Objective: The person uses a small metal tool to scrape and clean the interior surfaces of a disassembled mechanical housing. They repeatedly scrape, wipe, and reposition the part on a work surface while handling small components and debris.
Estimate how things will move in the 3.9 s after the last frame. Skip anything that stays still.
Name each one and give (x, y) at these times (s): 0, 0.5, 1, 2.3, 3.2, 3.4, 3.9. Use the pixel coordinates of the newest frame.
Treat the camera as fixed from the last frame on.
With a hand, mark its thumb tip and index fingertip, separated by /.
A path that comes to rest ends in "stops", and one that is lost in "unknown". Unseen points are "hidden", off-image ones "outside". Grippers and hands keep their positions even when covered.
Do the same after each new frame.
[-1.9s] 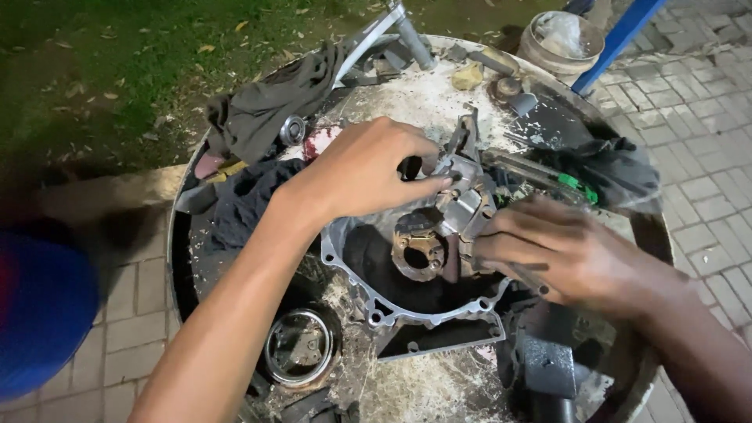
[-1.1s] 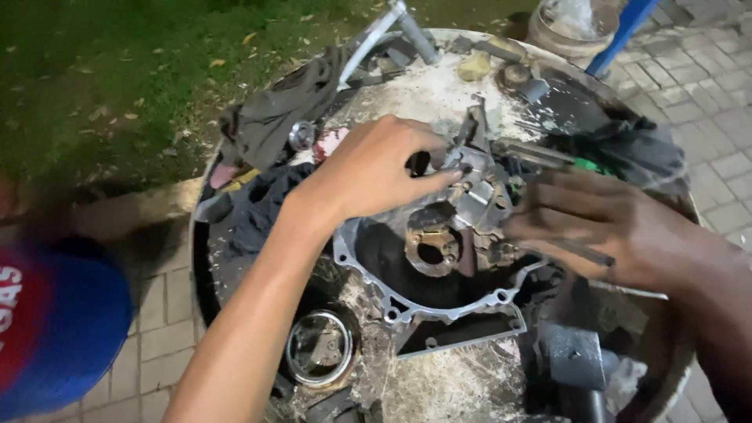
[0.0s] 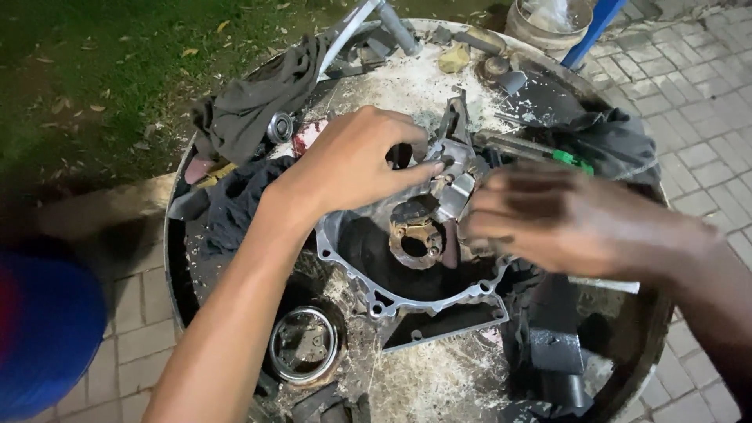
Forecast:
thin metal scraping tool: hidden hidden hidden hidden (500, 242) (523, 242) hidden
left hand: (440, 172)/(430, 145) (442, 173)/(424, 161) (440, 174)/(425, 160) (441, 175)/(428, 160) (434, 176)/(430, 147) (438, 175)/(430, 150) (441, 171)/(427, 155)
right hand: (506, 234)/(481, 239) (500, 246)/(471, 245) (493, 244)/(475, 238) (503, 241)/(479, 240) (498, 229)/(486, 243) (505, 234)/(480, 230) (509, 216)/(511, 219)

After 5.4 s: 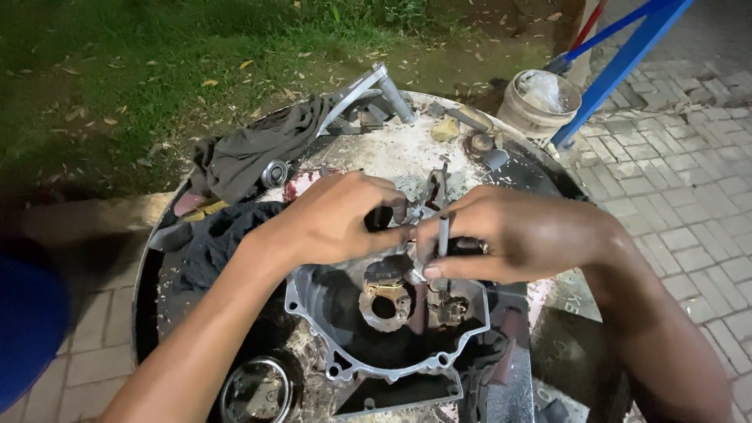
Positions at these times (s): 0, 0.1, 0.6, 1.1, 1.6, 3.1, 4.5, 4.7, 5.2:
thin metal scraping tool: (443, 241) (440, 242) (430, 270) (434, 274) (426, 280) (416, 279) (405, 273) stops
left hand: (412, 242)/(401, 228) (412, 241)/(397, 232) (407, 241)/(405, 219) (412, 242)/(405, 222) (408, 242)/(407, 218) (412, 241)/(399, 229) (412, 244)/(388, 240) (413, 242)/(387, 243) (413, 244)/(392, 233)
right hand: (434, 279)/(423, 275) (434, 277)/(427, 275) (422, 301)/(425, 307) (429, 306)/(440, 300) (433, 305)/(423, 290) (423, 306)/(424, 285) (411, 301)/(419, 288) (414, 306)/(419, 294) (415, 301)/(418, 288)

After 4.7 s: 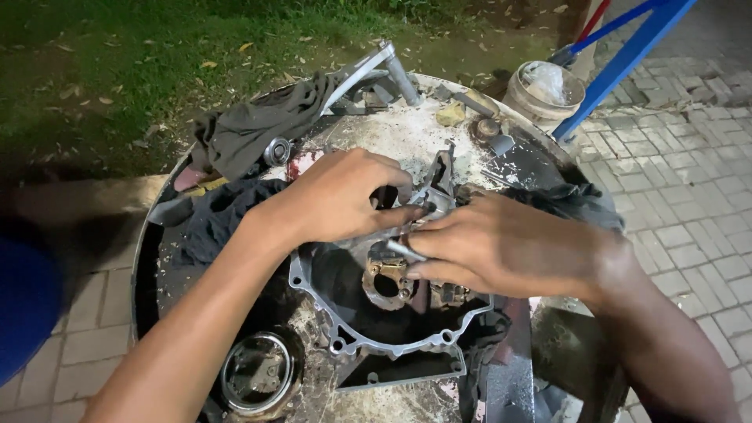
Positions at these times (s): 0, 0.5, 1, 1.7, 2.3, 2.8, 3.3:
thin metal scraping tool: (408, 251) (410, 252) (410, 250) (440, 277) (463, 234) (448, 233) (483, 181)
left hand: (417, 221)/(391, 221) (417, 223)/(396, 212) (412, 224)/(403, 213) (418, 218)/(408, 198) (416, 221)/(402, 219) (411, 220)/(403, 213) (413, 224)/(409, 211)
right hand: (418, 283)/(423, 272) (419, 278)/(422, 265) (414, 273)/(404, 256) (445, 287)/(429, 273) (438, 268)/(439, 260) (434, 270)/(438, 264) (460, 207)/(436, 190)

